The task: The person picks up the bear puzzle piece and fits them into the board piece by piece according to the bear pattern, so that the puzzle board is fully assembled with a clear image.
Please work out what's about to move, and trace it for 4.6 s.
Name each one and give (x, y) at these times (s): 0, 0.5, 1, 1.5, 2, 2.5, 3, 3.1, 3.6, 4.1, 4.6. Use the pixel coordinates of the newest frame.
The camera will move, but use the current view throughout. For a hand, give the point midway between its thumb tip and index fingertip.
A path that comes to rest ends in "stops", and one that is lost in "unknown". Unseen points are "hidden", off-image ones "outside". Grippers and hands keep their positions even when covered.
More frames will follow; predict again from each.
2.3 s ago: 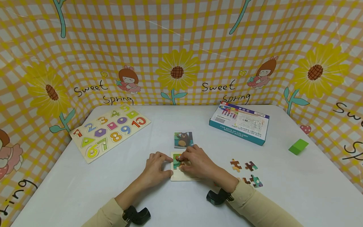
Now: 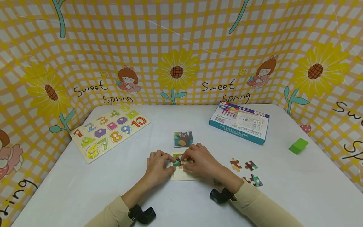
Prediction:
brown and orange bear belly puzzle piece: (235, 165) (235, 165) (235, 165) (235, 165) (236, 165) (236, 165) (236, 165) (236, 165) (229, 163) (213, 163) (197, 164)
right hand: (193, 162) (209, 160) (229, 160) (242, 163) (246, 164) (246, 164) (246, 164) (246, 163) (240, 162) (225, 162) (209, 164)

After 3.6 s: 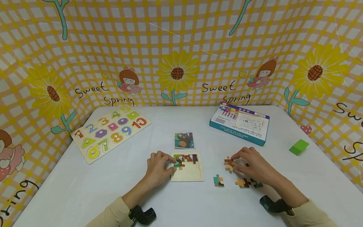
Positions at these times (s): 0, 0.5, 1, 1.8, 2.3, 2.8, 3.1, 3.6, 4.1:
brown and orange bear belly puzzle piece: (230, 164) (213, 163) (197, 165) (186, 165) stops
right hand: (241, 163) (225, 163) (210, 165) (199, 164) stops

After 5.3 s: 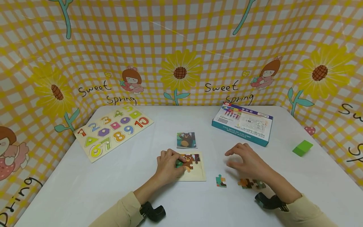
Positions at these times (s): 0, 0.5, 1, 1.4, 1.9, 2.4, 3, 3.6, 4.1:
dark brown and teal puzzle piece: (254, 167) (254, 167) (254, 167) (254, 167) (254, 168) (251, 167) (233, 165) (215, 163) (203, 164)
right hand: (235, 159) (253, 161) (262, 165) (263, 166) (264, 166) (261, 165) (244, 164) (227, 162) (216, 164)

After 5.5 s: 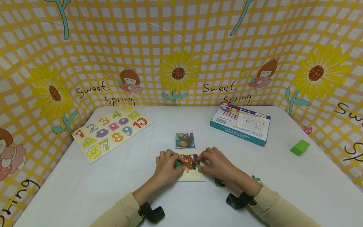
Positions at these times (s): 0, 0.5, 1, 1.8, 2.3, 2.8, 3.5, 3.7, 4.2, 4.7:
left hand: (193, 164) (194, 164) (202, 164) (202, 164) (202, 165) (202, 165) (202, 164) (202, 164) (194, 164) (185, 169)

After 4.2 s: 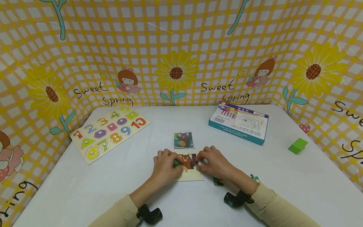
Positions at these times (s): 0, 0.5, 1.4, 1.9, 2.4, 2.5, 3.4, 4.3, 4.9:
teal and orange corner puzzle piece: (218, 182) (218, 182) (218, 182) (218, 182) (218, 180) (218, 180) (217, 179) (191, 172) (180, 171)
left hand: (192, 164) (184, 168) stops
right hand: (206, 164) (206, 164) (209, 164) (224, 171) (230, 180) (230, 181) (229, 179) (205, 171) (194, 171)

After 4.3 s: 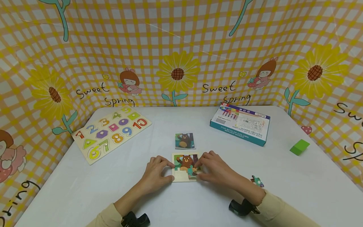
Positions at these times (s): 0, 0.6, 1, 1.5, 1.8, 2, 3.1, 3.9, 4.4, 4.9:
teal and orange corner puzzle piece: (192, 172) (181, 172) stops
right hand: (206, 172) (195, 172) (193, 173) (193, 174) (193, 173) (193, 174) (193, 174) (193, 174) (204, 171) (225, 173)

